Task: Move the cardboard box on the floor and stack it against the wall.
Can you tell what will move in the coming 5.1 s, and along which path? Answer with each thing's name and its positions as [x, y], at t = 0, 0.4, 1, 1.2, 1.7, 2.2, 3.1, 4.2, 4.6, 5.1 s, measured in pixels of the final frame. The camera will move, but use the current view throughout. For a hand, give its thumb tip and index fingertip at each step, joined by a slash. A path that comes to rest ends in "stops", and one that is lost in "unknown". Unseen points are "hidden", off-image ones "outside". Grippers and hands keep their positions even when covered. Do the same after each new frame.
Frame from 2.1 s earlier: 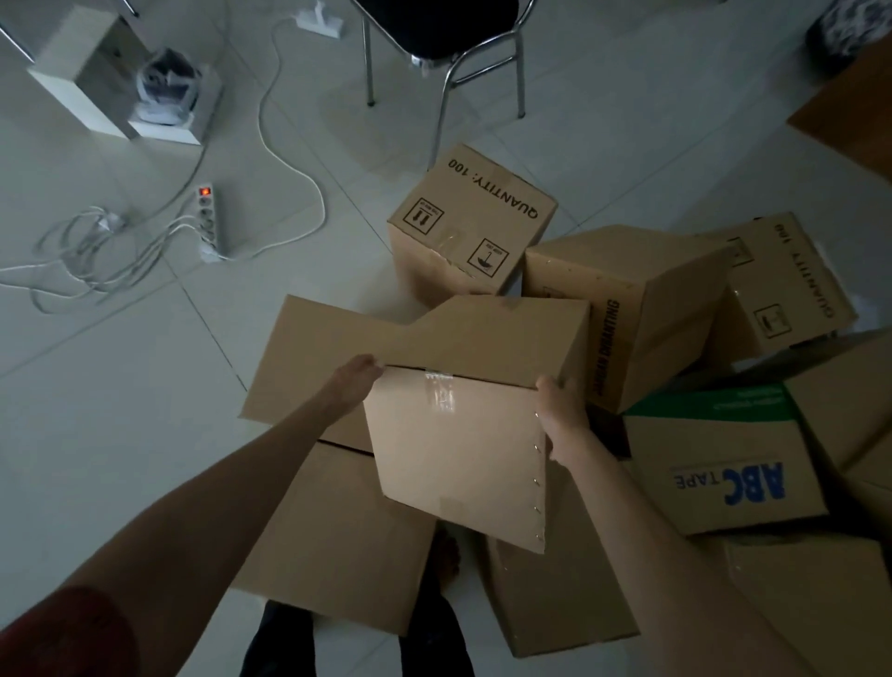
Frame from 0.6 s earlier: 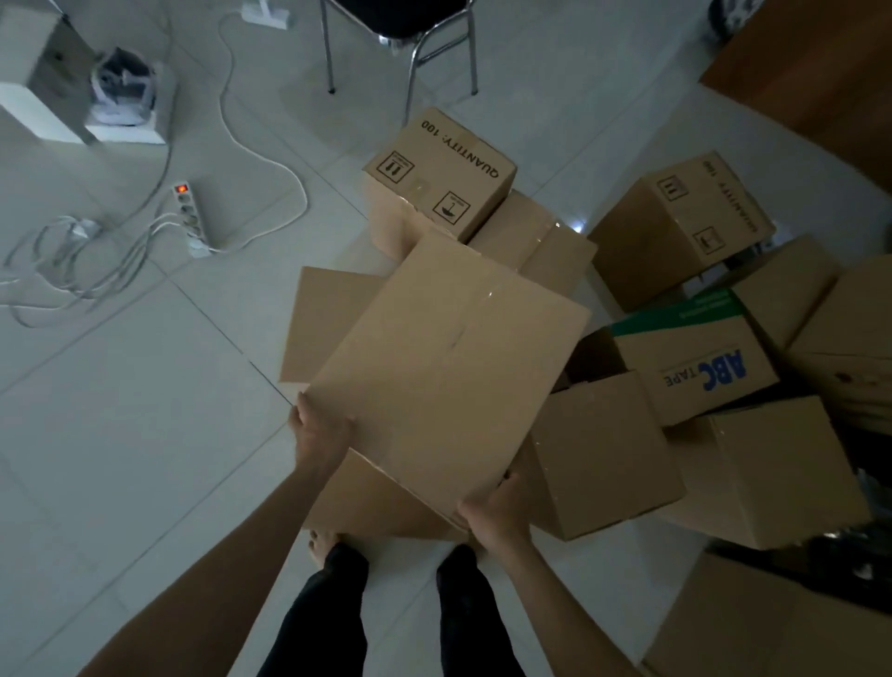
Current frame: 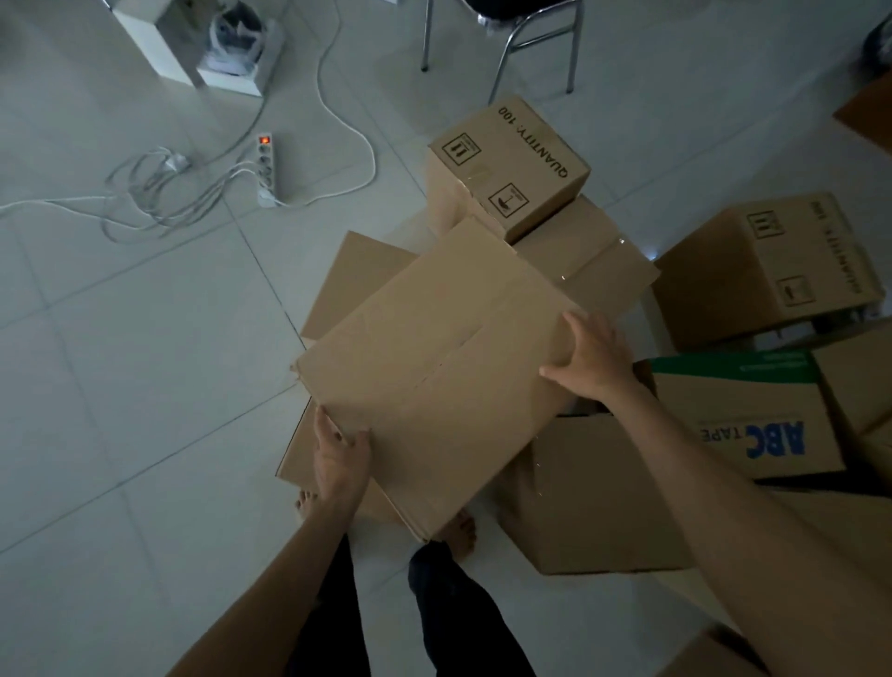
plain taped cardboard box with stapled edge: [443, 370] [423, 377] [422, 393] [415, 380] [443, 408] [513, 524] outside outside outside outside
left hand: [361, 429]/[319, 402] [310, 400]/[287, 365] [322, 415]/[297, 359] [314, 386]/[288, 332] [282, 400]/[276, 313] outside/[409, 492] outside outside outside outside
right hand: [541, 367]/[570, 310] [512, 414]/[549, 370] [464, 421]/[503, 374] [452, 421]/[500, 382] [467, 535]/[560, 503] outside unknown

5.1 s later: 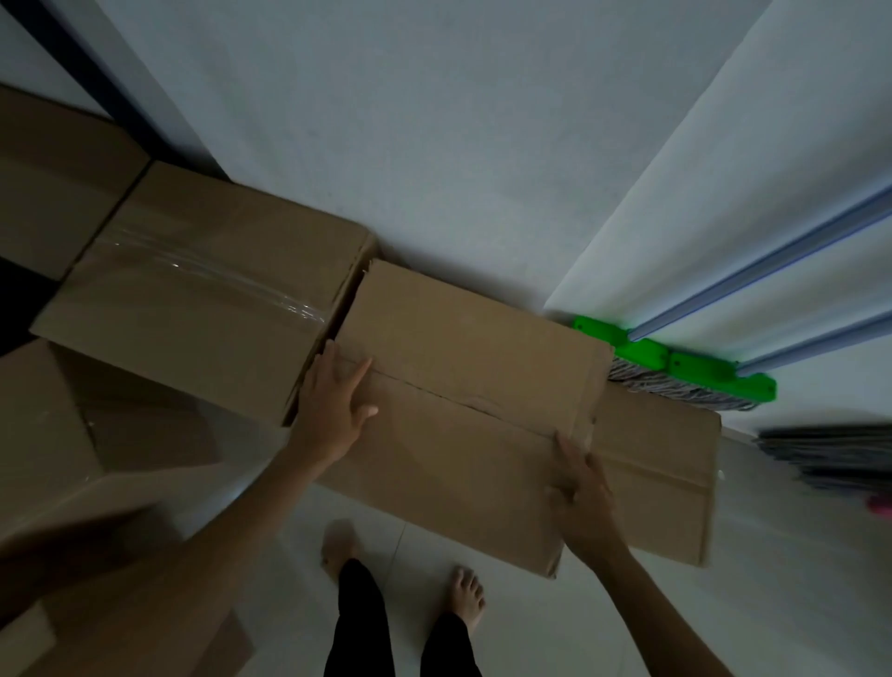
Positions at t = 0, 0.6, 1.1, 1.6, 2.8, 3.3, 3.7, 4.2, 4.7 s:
plain taped cardboard box with stapled edge: [460, 408] [458, 370] [452, 364] stops
plain cardboard box with dark center seam: [91, 621] [91, 621] [91, 621] [91, 621] [91, 621] [91, 621] [91, 621] [91, 621] [123, 635]
left hand: [376, 408]/[365, 354] [373, 487]/[395, 412] [375, 463]/[373, 404] outside/[106, 663] unknown
right hand: [554, 492]/[561, 435] [557, 444]/[562, 388] [527, 479]/[552, 421] outside/[330, 583] unknown

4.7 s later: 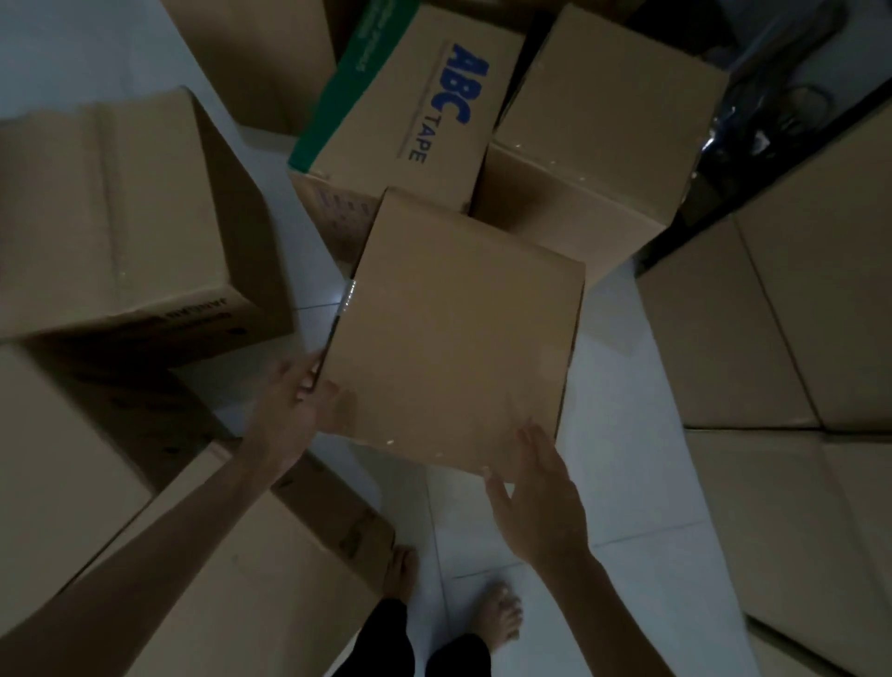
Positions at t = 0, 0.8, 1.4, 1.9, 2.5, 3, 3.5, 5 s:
plain cardboard box with dark center seam: [453, 335] [537, 375] [561, 431] [569, 433] [606, 512] outside outside outside
left hand: [338, 371]/[333, 358] [528, 438]/[502, 388] [526, 447]/[514, 408] [551, 424]/[530, 354] [615, 478]/[586, 392] outside unknown
right hand: [486, 467]/[511, 420] [650, 433]/[698, 393] [677, 521]/[702, 498] [654, 507]/[710, 476] [759, 648]/[816, 619] outside unknown

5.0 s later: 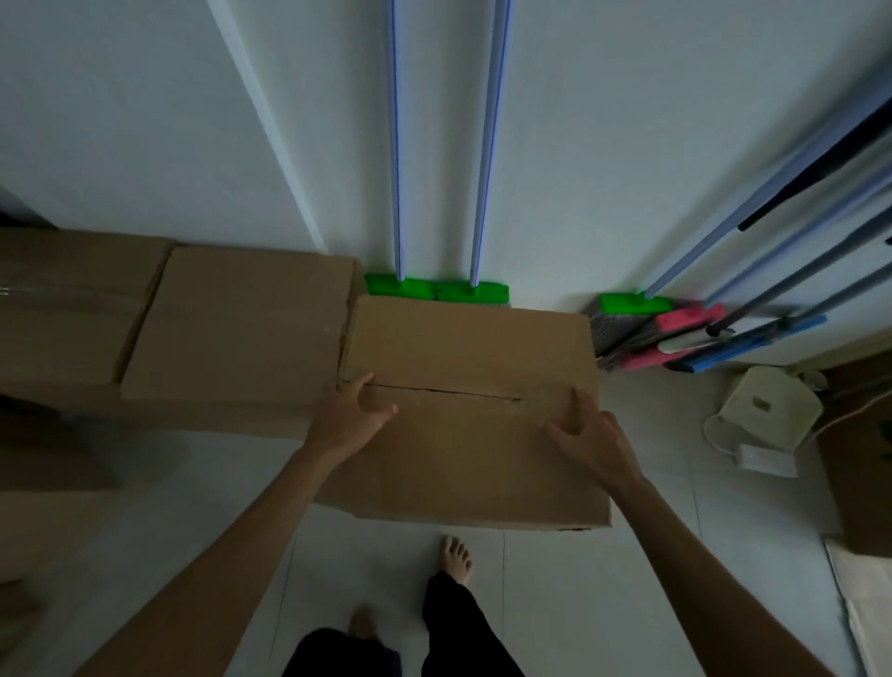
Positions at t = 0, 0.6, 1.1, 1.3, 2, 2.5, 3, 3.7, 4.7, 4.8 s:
plain cardboard box with dark center seam: [471, 408] [450, 346] [445, 347] [446, 344] [458, 356] stops
left hand: [397, 402]/[372, 369] [396, 340]/[377, 311] [409, 403]/[403, 342] [405, 413]/[407, 352] [255, 440]/[255, 411] outside unknown
right hand: [543, 422]/[579, 386] [505, 364]/[535, 324] [498, 365]/[529, 328] [497, 363]/[529, 325] [374, 394]/[380, 342] outside outside outside outside outside

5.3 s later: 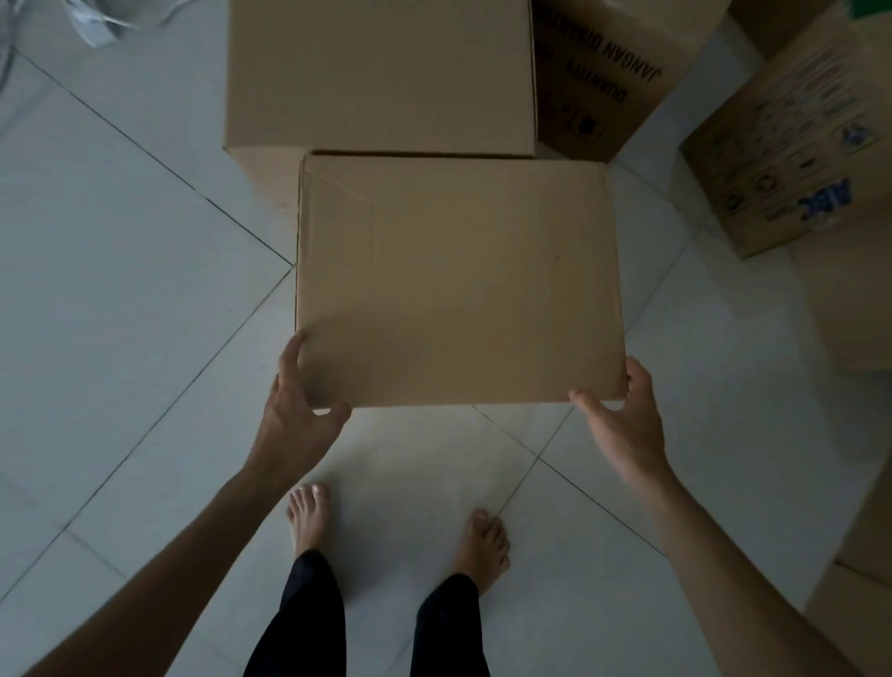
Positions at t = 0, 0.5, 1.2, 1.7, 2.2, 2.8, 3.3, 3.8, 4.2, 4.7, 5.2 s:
plain cardboard box with creased taped top: [460, 282] [478, 313] [495, 392] [471, 427] [488, 431] hidden hidden hidden hidden hidden hidden
left hand: [348, 402]/[303, 330] [331, 348]/[282, 286] [363, 315]/[282, 275] [362, 439]/[339, 357] [401, 434]/[334, 345] unknown
right hand: [574, 390]/[622, 355] [663, 349]/[697, 315] [674, 364]/[670, 392] [578, 435]/[606, 380] [593, 432]/[643, 378] unknown

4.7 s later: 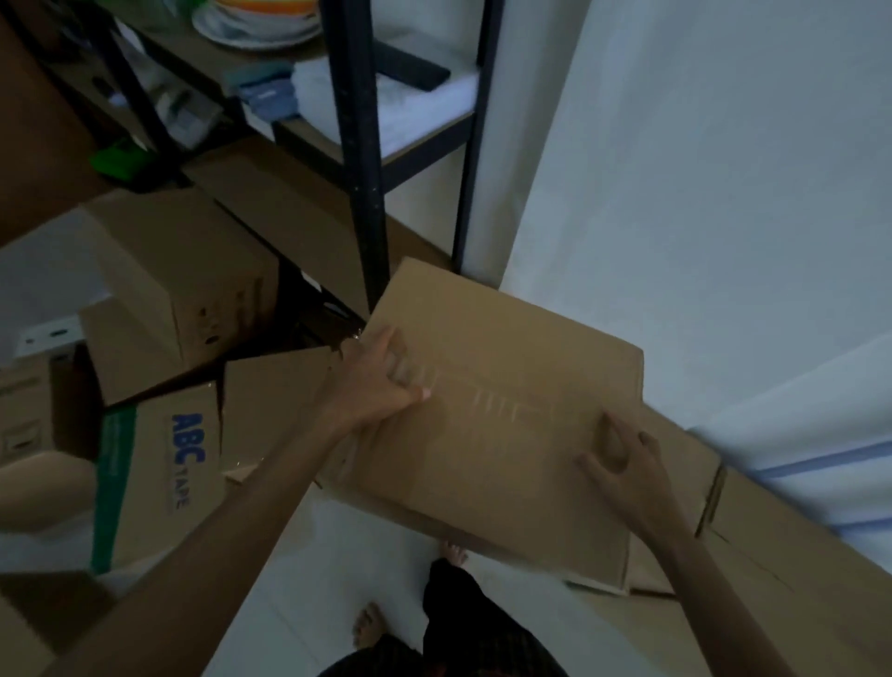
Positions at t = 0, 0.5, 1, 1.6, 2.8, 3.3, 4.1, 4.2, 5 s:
plain cardboard box with creased taped top: [491, 416] [531, 329] [514, 297] [501, 276] outside outside outside outside hidden
left hand: [433, 388]/[391, 318] [463, 311]/[440, 259] [459, 300]/[449, 273] [455, 318]/[452, 289] [34, 621]/[11, 574] outside outside outside outside
right hand: [577, 451]/[607, 409] [588, 382]/[620, 348] [570, 348]/[578, 349] [554, 310]/[573, 314] [211, 494]/[196, 446] outside outside outside outside

